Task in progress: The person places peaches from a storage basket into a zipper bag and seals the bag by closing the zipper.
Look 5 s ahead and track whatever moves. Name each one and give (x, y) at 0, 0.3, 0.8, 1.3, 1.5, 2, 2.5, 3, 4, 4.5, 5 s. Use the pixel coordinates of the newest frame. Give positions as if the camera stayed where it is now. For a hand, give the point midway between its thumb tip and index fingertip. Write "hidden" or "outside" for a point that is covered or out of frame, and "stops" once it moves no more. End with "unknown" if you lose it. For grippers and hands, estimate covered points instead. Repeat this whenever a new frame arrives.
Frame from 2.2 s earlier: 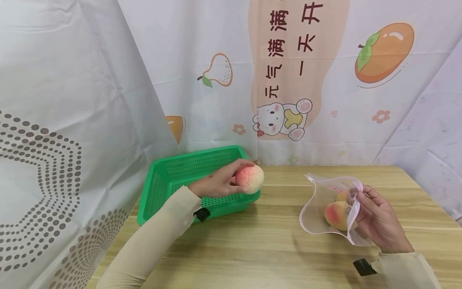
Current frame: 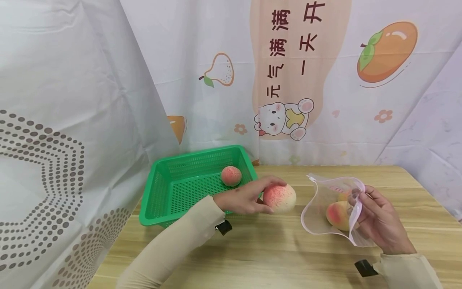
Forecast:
pink and pale yellow peach: (279, 197) (286, 201) (294, 205) (301, 208) (303, 209) (310, 212) (314, 214) (325, 223) stops
left hand: (279, 200) (286, 203) (295, 207) (303, 211) (306, 211) (312, 214) (318, 215) (298, 199) (259, 182) (249, 174) (242, 170)

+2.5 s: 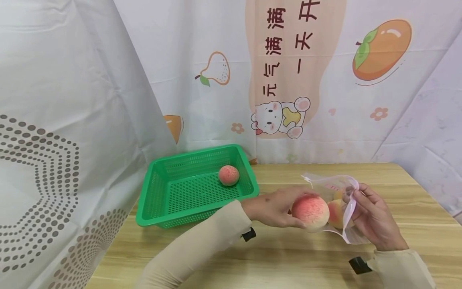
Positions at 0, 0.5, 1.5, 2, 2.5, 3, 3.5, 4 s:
pink and pale yellow peach: (310, 213) (321, 221) stops
left hand: (315, 214) (295, 198) (255, 181) (246, 173) (238, 170) (233, 168) (231, 168) (228, 171)

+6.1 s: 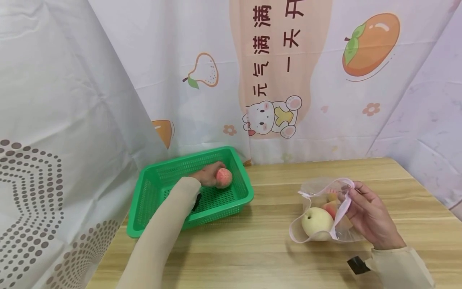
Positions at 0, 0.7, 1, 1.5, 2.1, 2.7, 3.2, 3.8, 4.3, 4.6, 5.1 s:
pink and pale yellow peach: (223, 178) (219, 172) (220, 171) (221, 171) (222, 171) (227, 176) (232, 180) (239, 185) (249, 191) (254, 195) (263, 202)
left hand: (222, 177) (218, 172) (220, 171) (222, 171) (222, 172) (228, 176) (233, 181) (238, 187) (249, 194) (254, 197) (262, 204)
right hand: (351, 191) (349, 191) (349, 191) (349, 191) (348, 192) (347, 193) (346, 195) (342, 201) stops

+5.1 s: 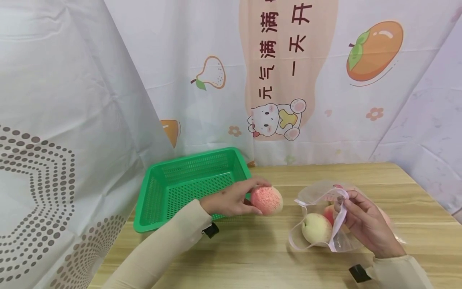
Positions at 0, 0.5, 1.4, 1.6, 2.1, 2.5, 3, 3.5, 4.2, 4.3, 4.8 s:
pink and pale yellow peach: (266, 201) (274, 207) (290, 215) (293, 217) (302, 222) (307, 224) (312, 226) (315, 227) (319, 216) (319, 216) (322, 220)
left hand: (266, 202) (274, 209) (292, 217) (296, 220) (303, 226) (308, 230) (313, 234) (317, 233) (311, 222) (312, 222) (321, 227)

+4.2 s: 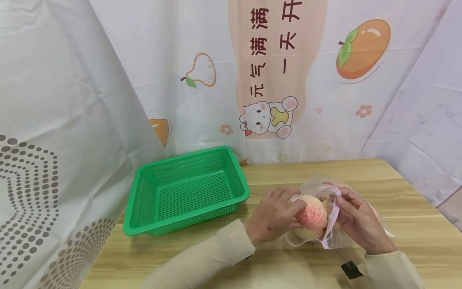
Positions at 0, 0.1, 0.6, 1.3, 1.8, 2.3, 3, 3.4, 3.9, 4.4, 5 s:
pink and pale yellow peach: (309, 227) (309, 227) (309, 227) (309, 227) (309, 227) (309, 227) (309, 227) (318, 228) (325, 229) stops
pink and pale yellow peach: (311, 213) (311, 213) (314, 217) (316, 220) (326, 226) (328, 228) (328, 228) (341, 234) (360, 229) stops
clear zipper bag with pink seal: (330, 214) (330, 214) (331, 212) (329, 212) (327, 212) (325, 212) (326, 215) (331, 219) (339, 219) (336, 211) (334, 212)
left hand: (303, 219) (305, 219) (314, 224) (311, 226) (310, 232) (300, 207) (297, 204) (299, 199) (300, 186) (304, 172) (305, 172)
right hand: (336, 200) (336, 200) (339, 199) (340, 200) (342, 199) (344, 201) (346, 204) (358, 203) (366, 195) (372, 202) (384, 253)

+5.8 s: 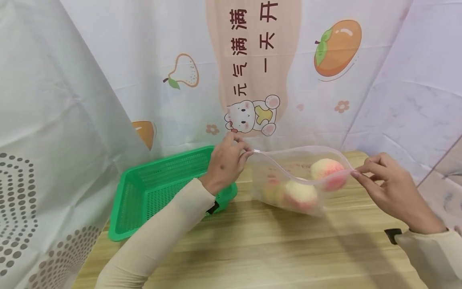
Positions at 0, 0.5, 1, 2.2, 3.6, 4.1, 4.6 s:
pink and pale yellow peach: (300, 193) (285, 174) (259, 180) (266, 192) (264, 197) stops
pink and pale yellow peach: (328, 174) (315, 174) (312, 184) (314, 197) (311, 203) stops
clear zipper bag with pink seal: (298, 180) (290, 174) (286, 175) (296, 199) (295, 208) stops
left hand: (251, 153) (238, 144) (235, 140) (250, 206) (246, 229) (245, 233) (242, 235)
right hand: (356, 177) (348, 152) (346, 144) (353, 225) (255, 230) (253, 231) (251, 234)

